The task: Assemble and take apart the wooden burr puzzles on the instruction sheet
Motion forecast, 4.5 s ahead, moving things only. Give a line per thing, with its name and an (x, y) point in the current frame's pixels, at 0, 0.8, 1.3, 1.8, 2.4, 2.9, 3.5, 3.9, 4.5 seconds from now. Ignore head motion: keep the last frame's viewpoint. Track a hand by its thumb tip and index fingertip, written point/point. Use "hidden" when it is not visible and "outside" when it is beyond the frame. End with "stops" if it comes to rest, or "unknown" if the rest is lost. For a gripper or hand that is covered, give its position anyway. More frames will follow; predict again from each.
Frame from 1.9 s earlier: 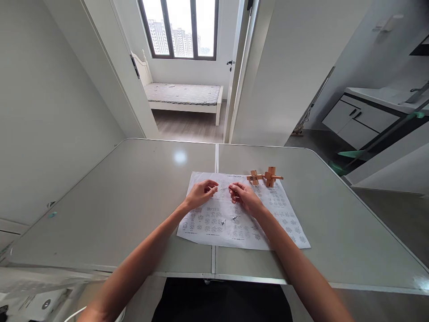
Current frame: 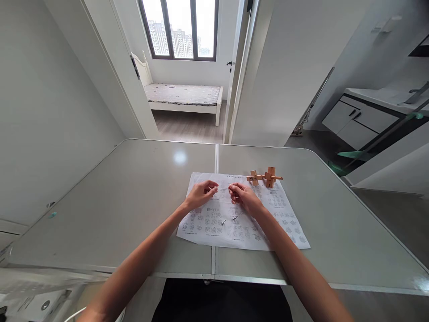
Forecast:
right hand: (243, 181)/(244, 186) (243, 181)/(244, 186) (243, 181)/(244, 186) (243, 181)/(244, 186) (243, 181)/(244, 186) (243, 182)/(244, 186) (243, 181)/(244, 186) (243, 181)/(244, 186) (266, 169)/(265, 178)

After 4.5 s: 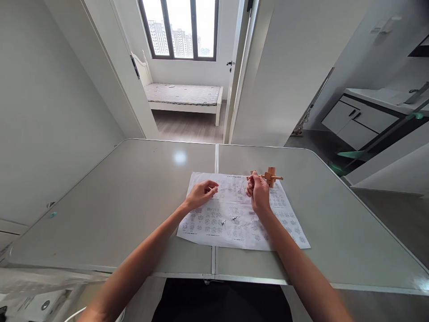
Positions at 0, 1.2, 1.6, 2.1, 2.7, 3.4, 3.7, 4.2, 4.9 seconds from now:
brown wooden slat with closed slot: (272, 177) (275, 165) (228, 181) (220, 185) (219, 185) (221, 185) (222, 186) (224, 189) (215, 185)
brown wooden slat with notched slot: (271, 176) (275, 165) (228, 182) (222, 185) (221, 184) (223, 186) (223, 187) (225, 189) (213, 186)
left hand: (233, 185)/(233, 184) (233, 185)/(233, 184) (241, 198)/(235, 170) (240, 199)/(237, 173) (238, 197)/(234, 175) (238, 198)/(234, 175) (237, 198)/(235, 175) (238, 200)/(236, 175) (226, 198)/(225, 170)
right hand: (266, 169)/(265, 178) (291, 165)/(292, 173) (251, 179)/(256, 181) (243, 183)/(242, 181) (240, 180)/(239, 183) (239, 179)/(238, 183) (240, 179)/(238, 184) (241, 179)/(239, 184) (230, 179)/(230, 179)

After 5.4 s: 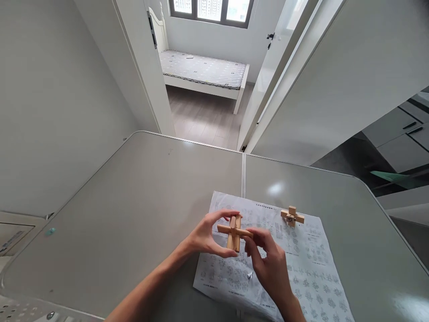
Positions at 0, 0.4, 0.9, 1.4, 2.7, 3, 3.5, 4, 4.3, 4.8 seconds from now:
brown wooden slat with closed slot: (234, 232) (236, 231) (254, 244) (268, 233) (258, 223) (258, 229) (258, 234) (262, 230) (275, 231) (268, 236)
brown wooden slat with notched slot: (234, 235) (237, 237) (260, 247) (271, 229) (262, 222) (260, 224) (257, 220) (252, 221) (251, 214) (249, 215)
left hand: (250, 254)/(253, 209) (251, 255)/(257, 212) (265, 257)/(275, 218) (274, 233)/(285, 210) (269, 234)/(273, 202) (269, 239)/(271, 206) (265, 233)/(270, 213) (264, 219)/(266, 217) (261, 213)/(260, 213) (259, 212)/(254, 215)
right hand: (261, 233)/(260, 228) (265, 236)/(262, 232) (282, 249)/(277, 246) (284, 235)/(276, 210) (278, 228)/(277, 215) (284, 230)/(277, 227) (285, 235)/(278, 233) (289, 226)/(279, 225) (299, 220)/(287, 220) (288, 218)/(279, 220)

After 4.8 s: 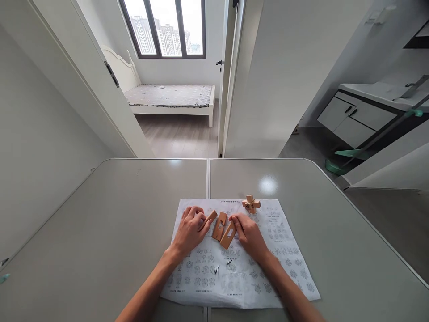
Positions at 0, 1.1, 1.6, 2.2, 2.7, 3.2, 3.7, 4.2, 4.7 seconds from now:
brown wooden slat with closed slot: (229, 234) (228, 219) (229, 213) (218, 202) (208, 206) stops
brown wooden slat with notched slot: (210, 219) (207, 211) (208, 207) (208, 202) (200, 202) (191, 203) stops
brown wooden slat with side opening: (220, 226) (220, 226) (221, 226) (212, 209) (200, 207) stops
pale notched wooden bar: (251, 204) (251, 204) (251, 204) (251, 204) (251, 204) (251, 204) (250, 198) (244, 203) (226, 217)
left hand: (223, 215)/(220, 219) (220, 211)/(218, 209) (241, 242)/(239, 207) (223, 217)/(225, 200) (214, 214)/(213, 198) (241, 218)/(243, 216) (244, 221)/(244, 223) (243, 217)/(243, 217) (239, 216)/(243, 205)
right hand: (248, 214)/(243, 218) (246, 212)/(241, 208) (246, 211)/(240, 210) (247, 210)/(242, 208) (248, 206)/(244, 207) (257, 204)/(254, 203) (259, 200)/(258, 194) (260, 201)/(257, 204) (243, 223)/(243, 225)

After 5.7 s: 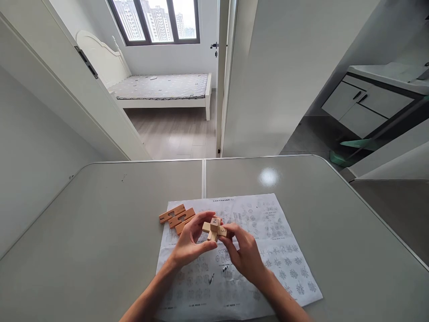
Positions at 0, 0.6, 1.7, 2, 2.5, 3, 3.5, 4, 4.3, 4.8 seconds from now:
pale notched wooden bar: (215, 229) (215, 230) (216, 233) (218, 235) (228, 232) (224, 228) (224, 227) (225, 228) hidden hidden
pale notched wooden bar: hidden hidden hidden hidden (208, 222) (212, 222) (214, 222) (214, 223) (216, 225) (220, 227)
pale notched wooden bar: hidden hidden hidden hidden (205, 223) (211, 227) (213, 228) (213, 228) (215, 230) (219, 234)
left hand: (231, 241)/(229, 211) (229, 237)/(231, 214) (229, 235)/(233, 211) (233, 240)/(234, 212) (219, 222)/(223, 204) (230, 233)/(223, 205) (233, 234)/(225, 206) (233, 234)/(225, 205) (234, 236)/(227, 206) (237, 242)/(232, 209)
right hand: (238, 232)/(235, 229) (239, 234)/(233, 227) (227, 249)/(235, 216) (231, 240)/(231, 220) (238, 233)/(245, 212) (233, 229)/(240, 212) (234, 229)/(240, 210) (235, 229)/(240, 210) (241, 226)/(239, 216) (243, 226)/(240, 226)

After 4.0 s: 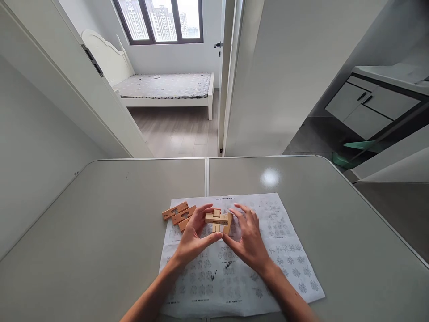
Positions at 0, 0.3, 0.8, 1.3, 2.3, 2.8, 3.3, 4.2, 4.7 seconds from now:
pale notched wooden bar: (227, 224) hidden hidden hidden (229, 224) (229, 224) (230, 226) (218, 228) (215, 227)
pale notched wooden bar: (217, 219) (219, 221) (223, 224) (222, 226) (237, 226) (236, 228) (236, 227) (221, 233) (218, 229)
pale notched wooden bar: (216, 224) (218, 226) (222, 230) (224, 231) (218, 221) (220, 222) (224, 226) hidden hidden
left hand: (235, 230)/(227, 202) (237, 232)/(229, 203) (240, 238)/(234, 207) (242, 240)/(237, 211) (237, 226)/(230, 206) (235, 227)/(234, 206) (238, 234)/(239, 210) (234, 229)/(239, 210) (226, 230)/(239, 213)
right hand: (237, 226)/(243, 207) (243, 222)/(242, 213) (246, 223)/(243, 223) (247, 221)/(243, 227) (252, 211)/(252, 214) (253, 212)/(248, 208) (251, 214)/(246, 211) (246, 221)/(237, 215) (246, 221)/(238, 217)

